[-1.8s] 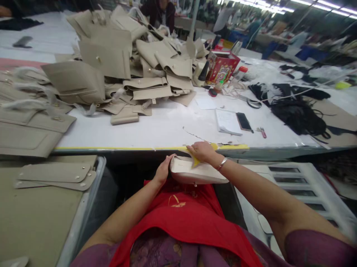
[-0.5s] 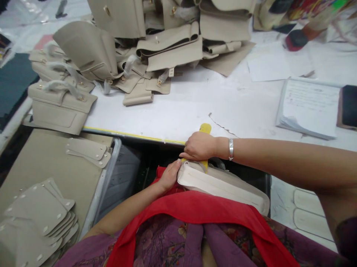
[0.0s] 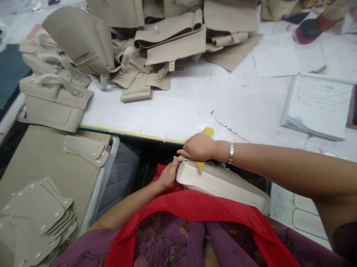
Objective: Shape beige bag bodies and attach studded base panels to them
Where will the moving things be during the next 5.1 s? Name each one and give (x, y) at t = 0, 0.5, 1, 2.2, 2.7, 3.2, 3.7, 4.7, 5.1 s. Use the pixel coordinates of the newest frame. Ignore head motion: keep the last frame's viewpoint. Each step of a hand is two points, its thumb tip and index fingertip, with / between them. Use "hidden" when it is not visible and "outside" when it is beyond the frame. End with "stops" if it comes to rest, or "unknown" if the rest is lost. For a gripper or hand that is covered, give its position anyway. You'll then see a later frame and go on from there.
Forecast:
beige bag body: (223, 185) (223, 187) (223, 186) (215, 193) (209, 190) (211, 190) (214, 190) (214, 198) (214, 195)
yellow plastic shaping tool: (202, 150) (201, 147) (206, 151) (219, 171) (218, 174) (225, 176) (230, 179) (178, 207) (169, 193)
right hand: (178, 152)/(191, 152) (177, 157)/(188, 154) (180, 156)/(191, 156) (190, 161)/(203, 166) (195, 157)/(208, 165) (198, 160)/(211, 166) (200, 164)/(214, 169) (180, 199)/(179, 205) (172, 189)/(170, 192)

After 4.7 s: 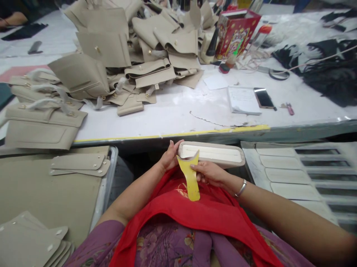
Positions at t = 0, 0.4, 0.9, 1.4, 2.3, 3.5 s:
beige bag body: (212, 155) (211, 153) (214, 150) (216, 151) (218, 149) (216, 154)
yellow plastic shaping tool: (190, 174) (180, 172) (179, 177) (179, 179) (188, 165) (194, 120)
left hand: (172, 139)/(185, 140) (172, 139)/(184, 140) (178, 139)/(186, 140) (189, 141)/(187, 141) (178, 130)/(181, 133) (192, 160)/(195, 144)
right hand: (190, 166)/(191, 172) (181, 164)/(180, 167) (183, 162)/(182, 168) (184, 162)/(182, 167) (200, 149)/(201, 158) (245, 157)/(238, 149)

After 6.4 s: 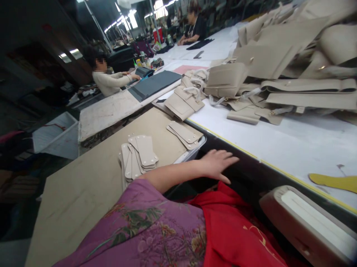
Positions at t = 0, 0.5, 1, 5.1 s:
beige bag body: hidden hidden (308, 220) (335, 237)
left hand: (228, 181)/(237, 159) (156, 160)/(154, 161) (162, 154)/(164, 154) (181, 143)/(177, 134)

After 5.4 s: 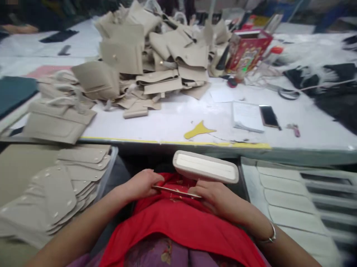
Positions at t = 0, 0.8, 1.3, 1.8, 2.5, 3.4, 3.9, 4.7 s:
beige bag body: (205, 168) (205, 168) (205, 168) (205, 168) (204, 179) (203, 177) (201, 178) (208, 178)
studded beige base panel: (177, 192) (207, 163) (208, 164) (208, 164) (212, 164) (205, 160) (205, 162) (207, 163)
left hand: (161, 193)/(166, 187) (192, 158)/(185, 156) (193, 157)/(186, 156) (194, 157)/(186, 156) (187, 155)/(180, 158) (182, 150)/(179, 156) (183, 154)/(178, 159) (180, 153)/(176, 158)
right hand: (197, 196)/(190, 197) (242, 171)/(244, 179) (241, 171)/(243, 179) (241, 171)/(244, 179) (238, 170)/(245, 181) (234, 167)/(240, 178) (238, 168)/(243, 178) (234, 168)/(240, 178)

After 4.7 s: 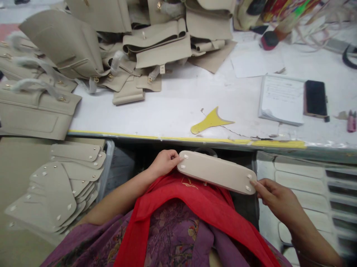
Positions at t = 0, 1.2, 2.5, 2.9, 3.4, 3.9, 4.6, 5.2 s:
beige bag body: (215, 181) (204, 173) (205, 172) (204, 172) (206, 179) (206, 179) (212, 182) (212, 179)
left hand: (183, 158)/(178, 163) (246, 202)/(258, 174) (251, 195)/(253, 175) (250, 198)/(253, 177) (189, 163)/(181, 161) (186, 160)/(179, 163) (212, 186)/(217, 163) (211, 185)/(217, 161)
right hand: (252, 181)/(256, 192) (260, 184)/(261, 193) (263, 185)/(264, 193) (260, 187)/(266, 185) (226, 191)/(227, 166) (218, 187)/(220, 165) (223, 190)/(225, 162) (225, 189)/(226, 165)

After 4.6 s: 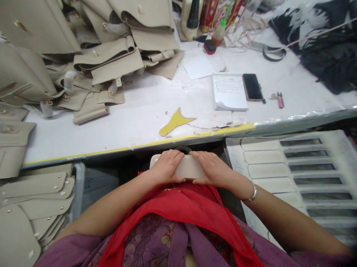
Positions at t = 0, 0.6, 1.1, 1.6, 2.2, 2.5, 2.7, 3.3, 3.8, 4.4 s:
beige bag body: (187, 177) (187, 172) (182, 169) (184, 166) (184, 165) (179, 171) (178, 173) (187, 169) stops
studded beige base panel: (187, 167) (188, 165) (182, 163) (185, 162) (186, 161) (158, 157) (178, 168) (186, 165) stops
left hand: (184, 180)/(185, 158) (183, 179)/(185, 156) (163, 177)/(163, 154) (151, 163)/(147, 165) (152, 164)/(148, 167) (154, 164)/(149, 160) (154, 164)/(152, 153) (205, 183)/(208, 158) (215, 181)/(215, 161) (218, 182)/(220, 159)
right hand: (194, 180)/(190, 155) (196, 179)/(193, 157) (172, 177)/(169, 155) (160, 175)/(158, 155) (160, 175)/(157, 156) unknown

